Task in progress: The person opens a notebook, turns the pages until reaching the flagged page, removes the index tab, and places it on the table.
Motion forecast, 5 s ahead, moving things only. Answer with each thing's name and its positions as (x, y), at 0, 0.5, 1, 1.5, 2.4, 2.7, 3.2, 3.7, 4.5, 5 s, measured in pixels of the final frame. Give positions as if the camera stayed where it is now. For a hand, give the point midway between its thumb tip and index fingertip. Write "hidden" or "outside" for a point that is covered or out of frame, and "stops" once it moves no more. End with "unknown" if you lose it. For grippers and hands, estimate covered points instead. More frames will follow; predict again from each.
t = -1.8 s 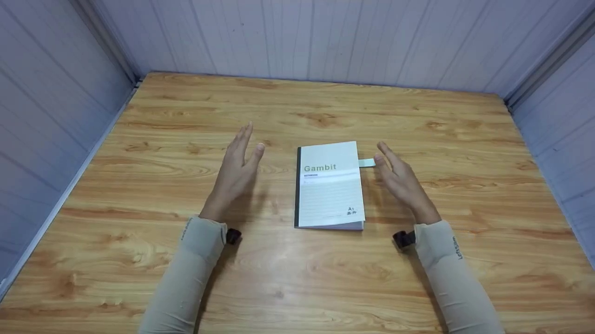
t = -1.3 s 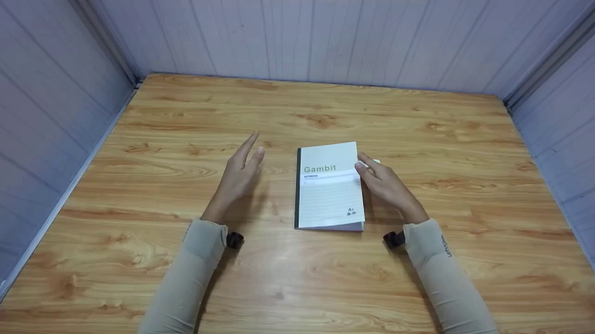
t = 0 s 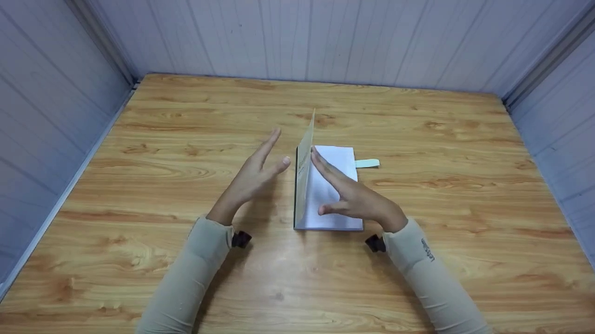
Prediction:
white Gambit notebook: (324, 186) (321, 185) (310, 183) (302, 181) (315, 180) stops
left hand: (282, 140) (289, 150) (274, 157) (260, 170) (268, 186) (267, 187) unknown
right hand: (313, 178) (302, 184) (320, 186) (336, 204) (357, 195) (360, 196) unknown

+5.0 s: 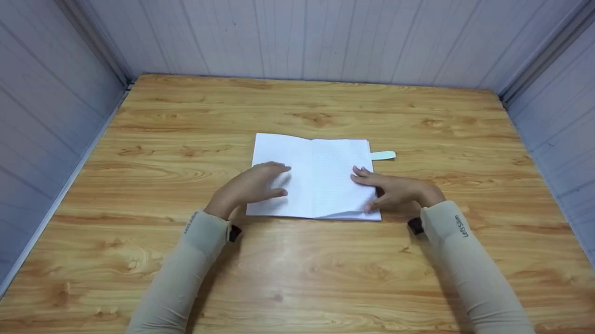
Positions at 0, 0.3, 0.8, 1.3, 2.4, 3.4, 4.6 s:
left hand: (285, 180) (313, 184) (343, 196) (354, 203) (348, 190) (305, 161) (282, 172)

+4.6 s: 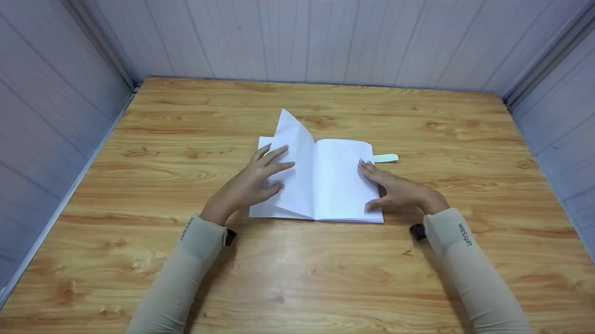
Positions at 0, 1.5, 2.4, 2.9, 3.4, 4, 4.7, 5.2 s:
left hand: (285, 174) (277, 191) (277, 192) unknown

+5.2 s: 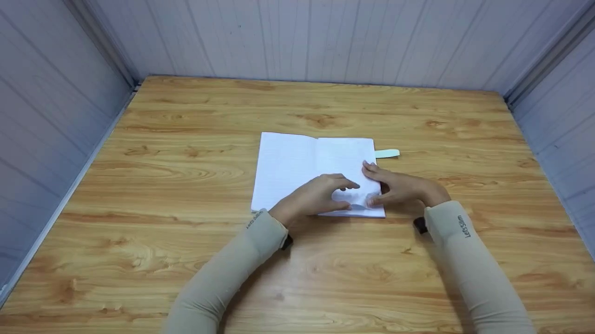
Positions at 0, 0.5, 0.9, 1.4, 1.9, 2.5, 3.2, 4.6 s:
left hand: (352, 196) (357, 202) (354, 198) (353, 189) (344, 171) (320, 154) (308, 159) (278, 180)

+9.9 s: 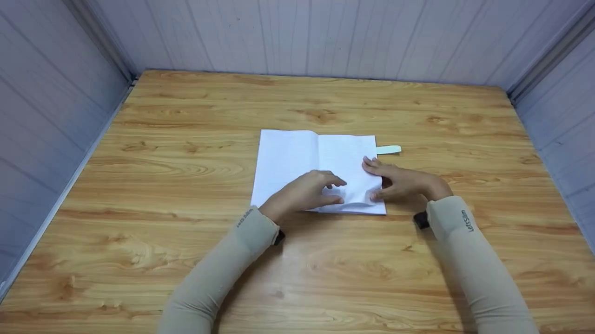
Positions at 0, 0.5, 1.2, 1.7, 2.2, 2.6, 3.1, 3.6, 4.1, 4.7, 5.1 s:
left hand: (342, 192) (356, 197) (355, 193) (352, 185) (345, 164) (332, 156) (310, 152) (301, 151) (298, 157) (287, 170) (280, 181)

